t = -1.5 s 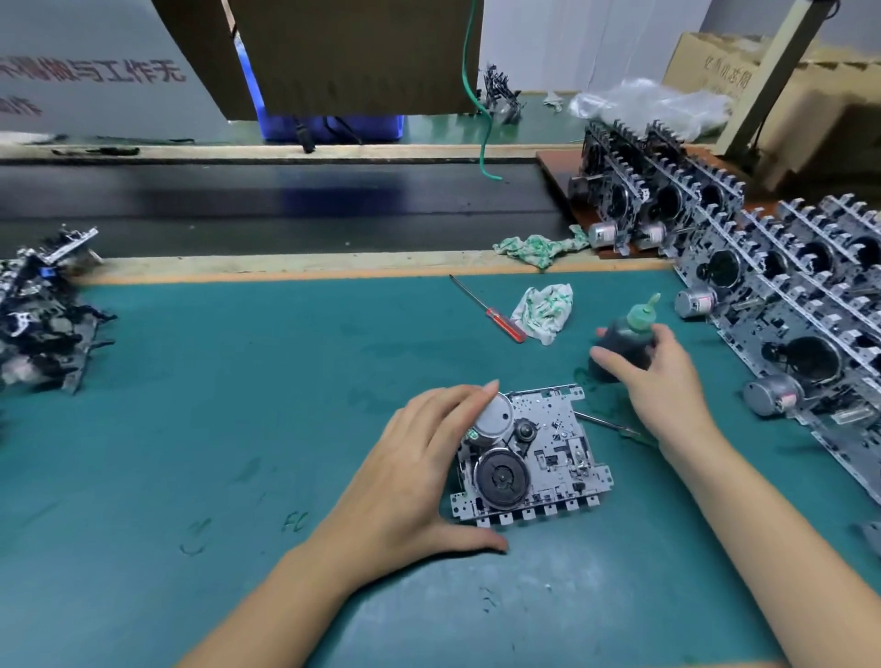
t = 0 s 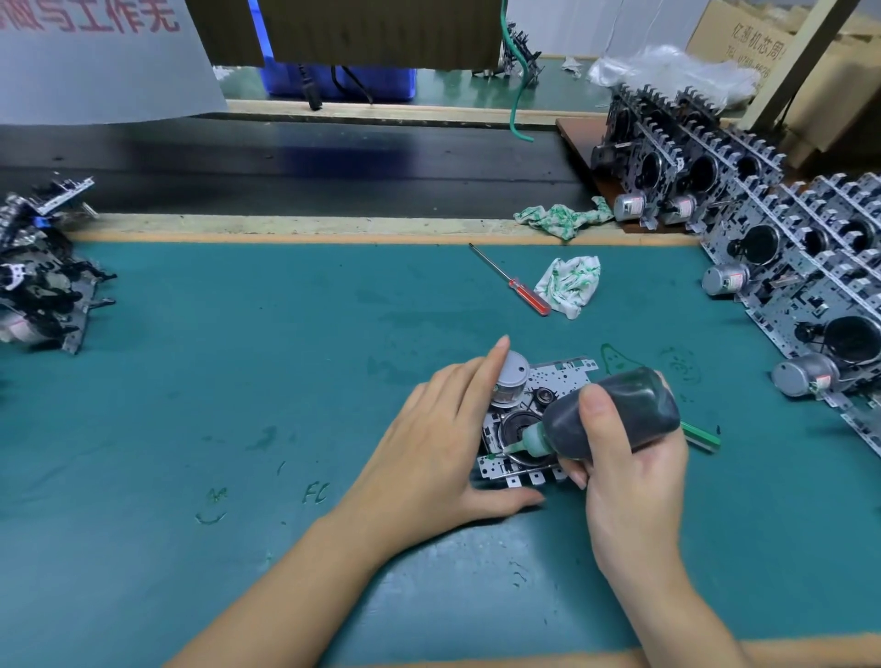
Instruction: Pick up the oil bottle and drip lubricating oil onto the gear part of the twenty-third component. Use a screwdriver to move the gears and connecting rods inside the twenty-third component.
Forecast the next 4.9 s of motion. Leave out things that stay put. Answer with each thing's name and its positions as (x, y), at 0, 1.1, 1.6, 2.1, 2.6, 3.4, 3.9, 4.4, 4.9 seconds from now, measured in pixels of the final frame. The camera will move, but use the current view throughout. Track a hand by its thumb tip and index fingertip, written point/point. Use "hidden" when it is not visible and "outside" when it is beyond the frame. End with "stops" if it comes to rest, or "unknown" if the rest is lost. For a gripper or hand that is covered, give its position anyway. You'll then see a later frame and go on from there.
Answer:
metal cassette mechanism with motor: (534, 417) (523, 343) (523, 362) (522, 363) (567, 379) (552, 424) (568, 411) (517, 366) (502, 382)
dark oil bottle with green nozzle: (603, 417) (750, 316) (664, 340) (663, 345) (704, 299) (659, 322) stops
green-handled screwdriver: (688, 432) (688, 432) (688, 432) (688, 432) (688, 432) (688, 432) (688, 432) (688, 432) (695, 460)
left hand: (552, 498)/(508, 334) (532, 326)/(582, 312) (551, 352)/(565, 348) (543, 356)/(566, 345) (517, 313)/(538, 332) (563, 390)/(552, 361) (457, 270)/(584, 334) (450, 277)/(566, 316) (448, 305)/(543, 353)
right hand: (594, 388)/(591, 402) (810, 265)/(740, 287) (674, 284)/(653, 311) (663, 305)/(646, 323) (677, 294)/(727, 270) (571, 492)/(558, 341) (659, 506)/(550, 443) (606, 374)/(617, 361) (564, 391)/(572, 430)

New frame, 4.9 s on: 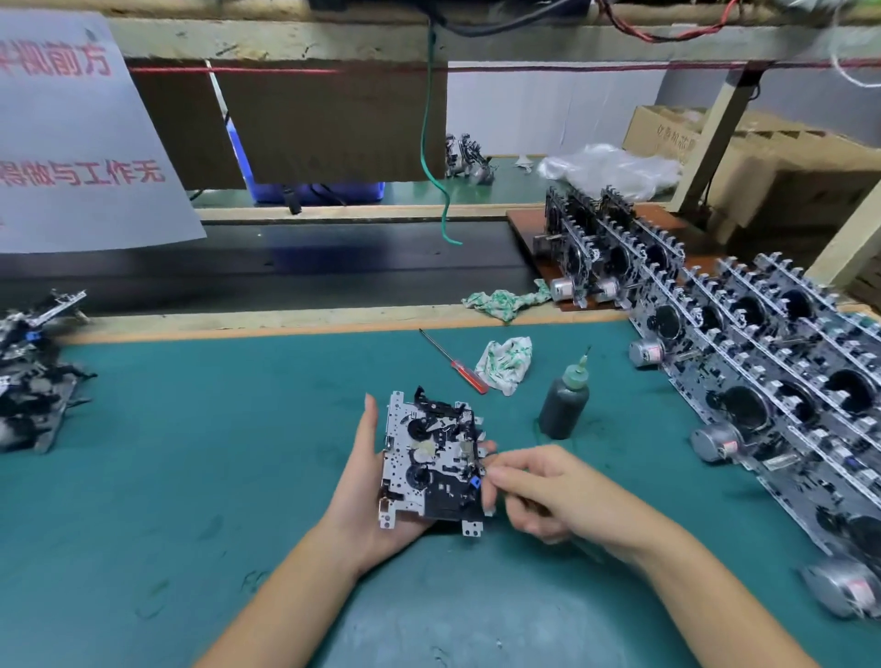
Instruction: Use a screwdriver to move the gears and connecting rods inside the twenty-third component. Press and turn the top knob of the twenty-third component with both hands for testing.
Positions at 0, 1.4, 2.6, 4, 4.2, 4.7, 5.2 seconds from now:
metal cassette mechanism with motor: (434, 461) (445, 466) (461, 539) (481, 521) (482, 516) (481, 519) (483, 525)
green-handled screwdriver: (567, 534) (581, 520) (611, 495) stops
left hand: (380, 393)/(473, 431) (408, 399)/(477, 436) (432, 412)/(450, 518) (459, 594)/(384, 587) (485, 597)/(396, 587) (472, 593)/(391, 590) (476, 626)/(399, 602)
right hand: (482, 469)/(488, 507) (468, 468)/(537, 506) (516, 584)/(533, 523) (514, 594)/(580, 583) (511, 586)/(576, 581) (514, 607)/(580, 586) (510, 596)/(582, 585)

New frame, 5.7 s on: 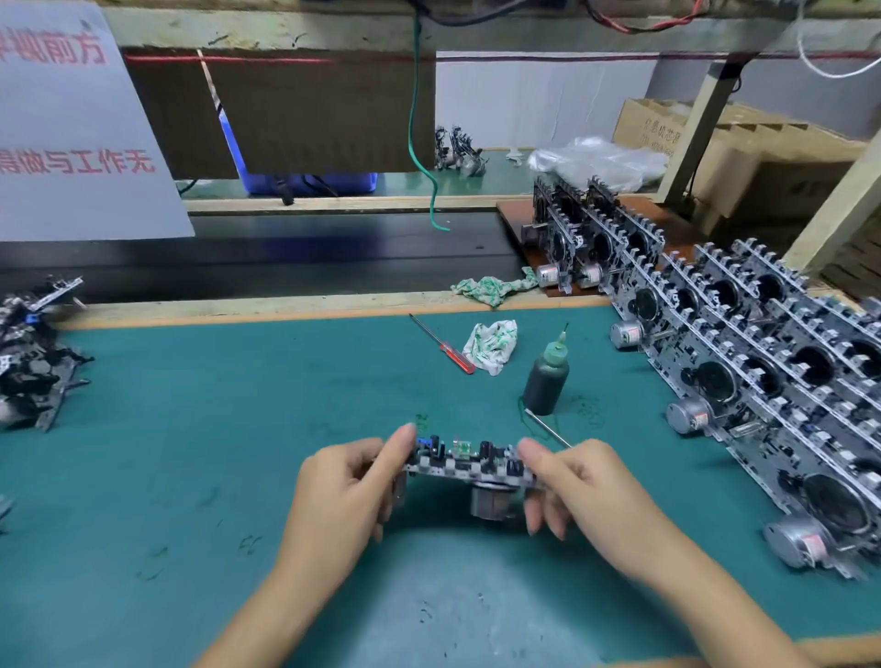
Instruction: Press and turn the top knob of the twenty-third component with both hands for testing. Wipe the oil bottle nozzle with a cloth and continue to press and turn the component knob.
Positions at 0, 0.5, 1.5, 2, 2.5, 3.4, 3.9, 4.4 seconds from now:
metal cassette mechanism with motor: (468, 471) (455, 450) (470, 451) (471, 451) (457, 449) stops
crumpled white cloth with green stains: (490, 346) (490, 346) (490, 346) (490, 346) (490, 346) (509, 333) (496, 348) (427, 334)
left hand: (410, 435)/(386, 508) (418, 391)/(353, 452) (466, 420)/(493, 412) (471, 417)/(498, 409) (450, 321)/(465, 332) (478, 333)/(493, 329) (476, 344)/(476, 345) (404, 330)/(411, 333)
right hand: (524, 448)/(532, 530) (500, 399)/(540, 473) (472, 462)/(474, 433) (496, 475)/(508, 458) (537, 374)/(578, 325) (533, 360)/(552, 369) stops

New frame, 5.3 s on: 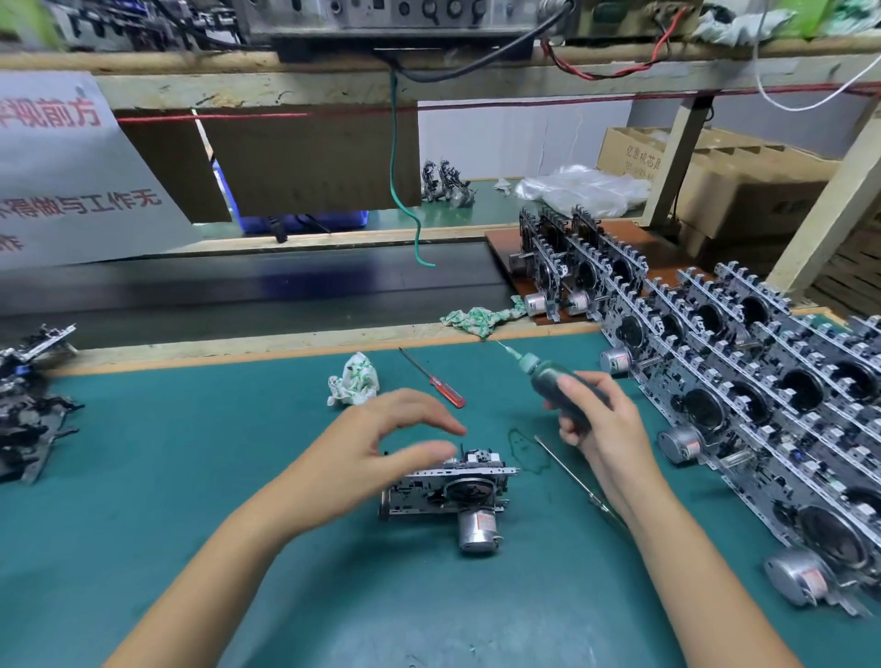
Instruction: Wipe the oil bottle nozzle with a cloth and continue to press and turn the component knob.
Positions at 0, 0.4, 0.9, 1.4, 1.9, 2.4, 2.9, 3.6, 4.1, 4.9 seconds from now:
dark oil bottle with green nozzle: (563, 390) (547, 408) (520, 396) stops
left hand: (462, 448)/(467, 440) (478, 496)/(482, 445) (468, 480)/(467, 432) (440, 465)/(454, 457) (442, 467)/(456, 456) (445, 466)/(454, 455) (441, 466)/(455, 458) (450, 466)/(468, 448) (454, 463)/(467, 444) (454, 466)/(467, 452)
right hand: (555, 379)/(566, 378) (521, 417)/(535, 389) (532, 393)/(545, 371) (465, 501)/(470, 461) (462, 497)/(464, 460) (495, 484)/(491, 446) (467, 490)/(467, 430) (494, 491)/(494, 431) (505, 507)/(514, 499) (474, 503)/(472, 455)

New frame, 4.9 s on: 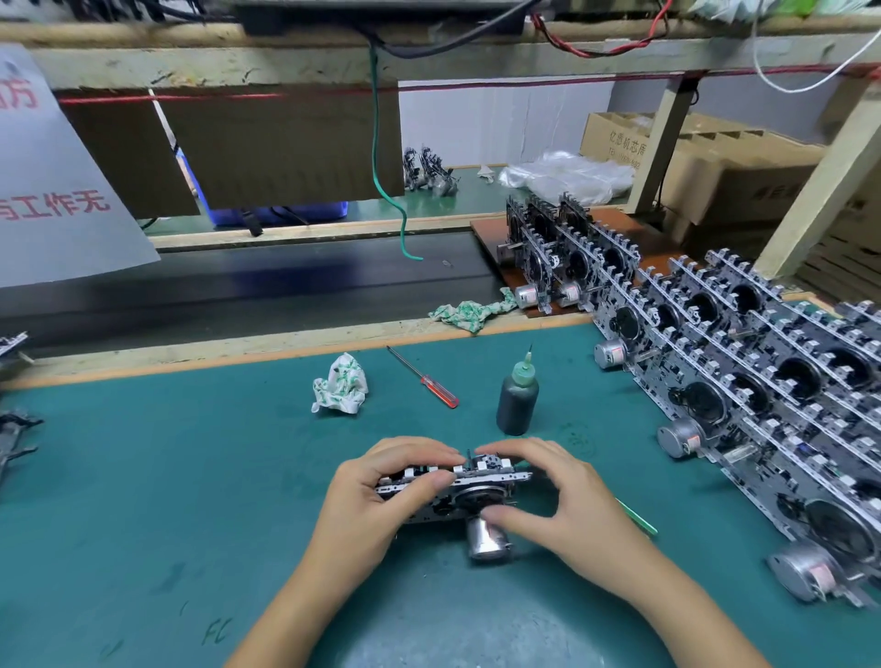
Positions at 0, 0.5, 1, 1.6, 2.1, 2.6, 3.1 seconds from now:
metal cassette mechanism with motor: (456, 496) (456, 497) (460, 491) (455, 493) (504, 531) (588, 546) (778, 521)
left hand: (454, 477)/(468, 462) (449, 476)/(469, 465) (455, 476)/(470, 470) (452, 482)/(428, 469) (458, 485)/(477, 433) (612, 453)/(592, 455) (766, 448)/(760, 442)
right hand: (477, 515)/(471, 462) (474, 515)/(465, 460) (484, 503)/(487, 459) (486, 492)/(507, 515) (476, 456)/(527, 470) (608, 461)/(633, 481) (793, 494)/(835, 514)

